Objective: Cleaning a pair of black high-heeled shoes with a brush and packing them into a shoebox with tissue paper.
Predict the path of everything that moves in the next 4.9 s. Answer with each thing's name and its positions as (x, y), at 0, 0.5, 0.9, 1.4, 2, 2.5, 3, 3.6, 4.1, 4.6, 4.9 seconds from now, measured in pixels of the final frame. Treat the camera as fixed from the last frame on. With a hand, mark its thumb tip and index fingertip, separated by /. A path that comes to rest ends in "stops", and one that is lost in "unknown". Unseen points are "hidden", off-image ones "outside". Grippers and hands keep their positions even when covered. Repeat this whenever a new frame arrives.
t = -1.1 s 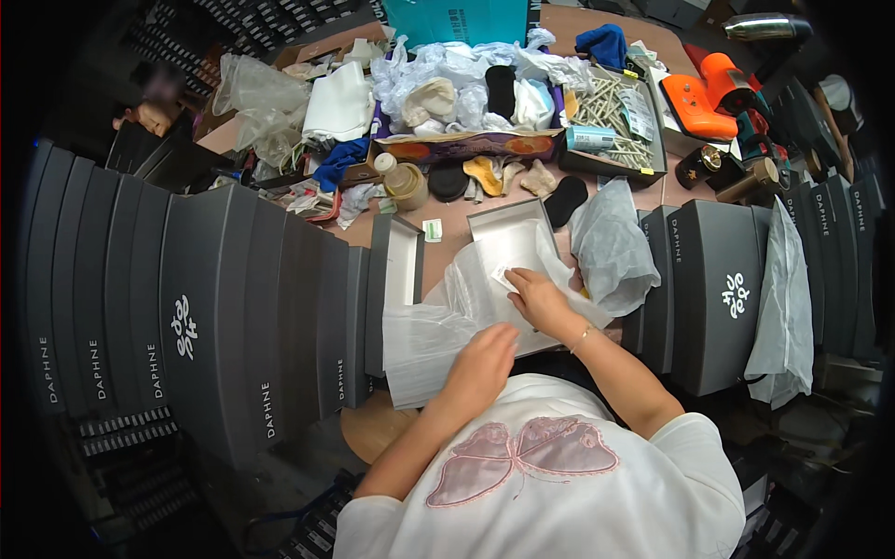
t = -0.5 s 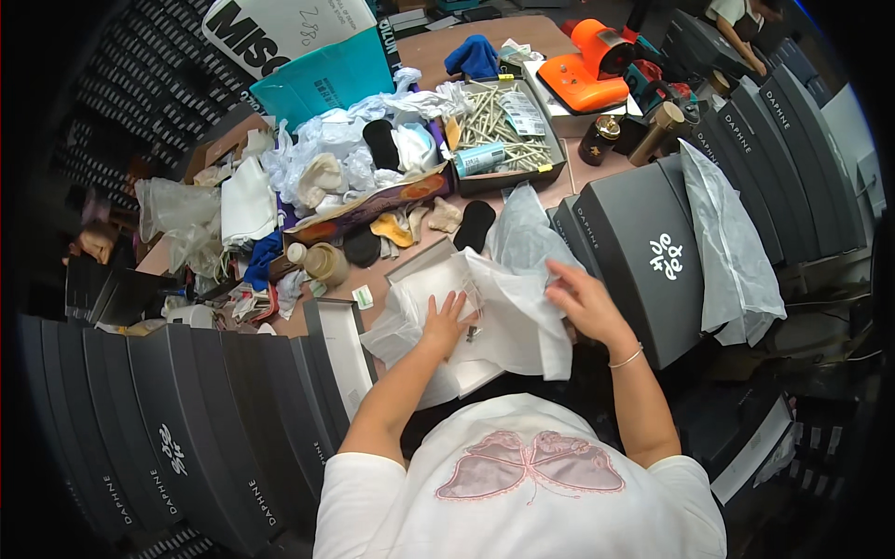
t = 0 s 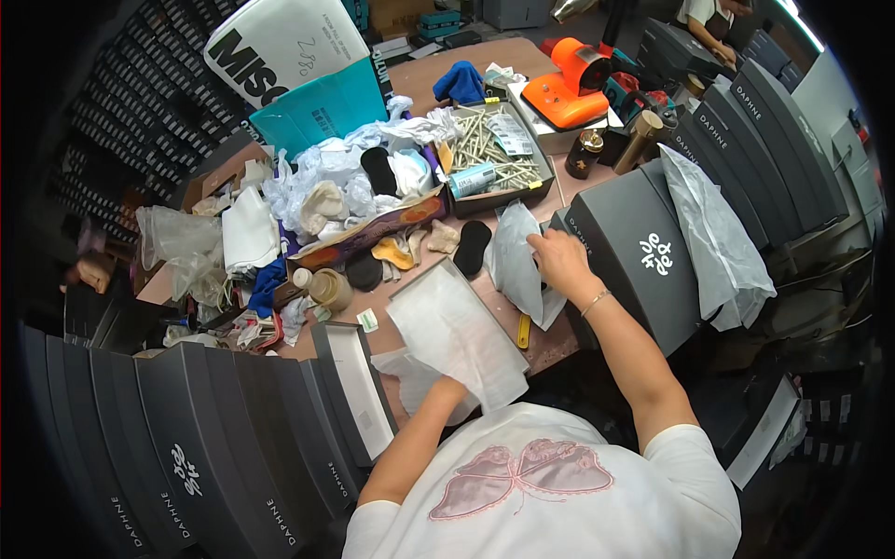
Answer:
black shoe in white dust bag: (522, 263) (483, 252) (485, 339) (618, 308) (445, 352) (444, 350) (443, 350) (448, 367) (450, 350) (436, 344) (436, 344)
black shoe in white dust bag: (715, 245) (715, 245) (715, 245) (715, 245) (715, 245) (715, 245) (715, 245) (715, 245) (715, 245) (716, 232) (633, 307)
white tissue paper: (454, 340) (491, 333) (413, 358) (490, 332) (494, 314) (486, 326) (468, 337) (457, 349) (479, 320) (477, 338) (477, 338)
left hand: (499, 357)/(494, 338) (499, 298)/(511, 303) (444, 329)/(452, 310) (487, 350)/(484, 330) (406, 370)/(383, 357) (449, 398)/(452, 399) (402, 379)/(397, 372) (454, 438)/(447, 421) (485, 367)/(462, 330) (554, 320)/(555, 313) (592, 287)/(619, 294)
right hand: (541, 250)/(536, 241) (518, 197)/(515, 180) (520, 396)/(519, 393) (646, 314)/(618, 292) (475, 377)/(471, 351) (470, 378)/(460, 350) (468, 379)/(459, 357) (446, 336)/(444, 330) (530, 327)/(521, 311) (748, 269)/(743, 247) (671, 267)/(648, 238)

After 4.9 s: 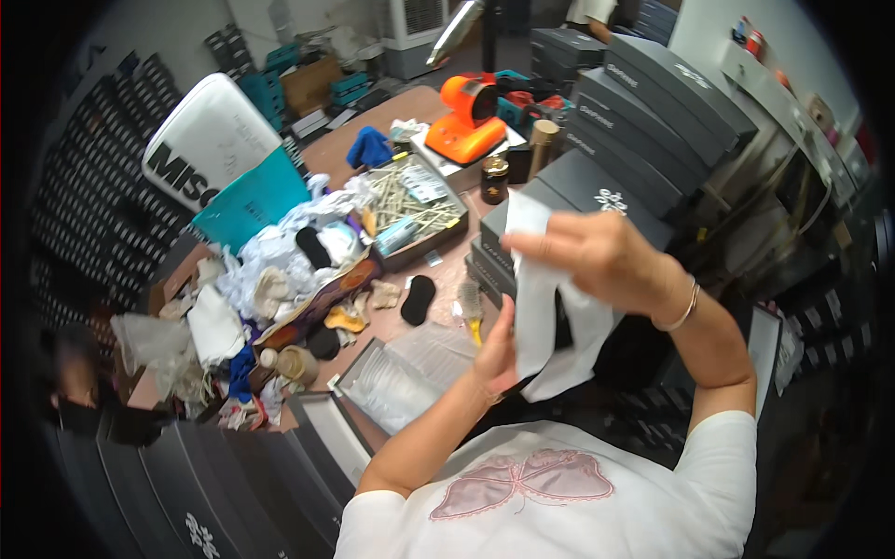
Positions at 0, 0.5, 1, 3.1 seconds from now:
black shoe in white dust bag: (557, 305) (389, 423) (408, 379) (399, 386)
white tissue paper: (420, 369) (420, 369) (420, 369) (413, 394)
open gray shoebox: (392, 391) (392, 391) (392, 391) (410, 396)
left hand: (513, 300)/(545, 298) (395, 441)/(389, 428) (418, 385)/(395, 389) (454, 425)/(423, 408)
right hand: (558, 258)/(520, 242) (467, 440)/(452, 438) (441, 424)/(433, 382) (327, 431)/(330, 424)

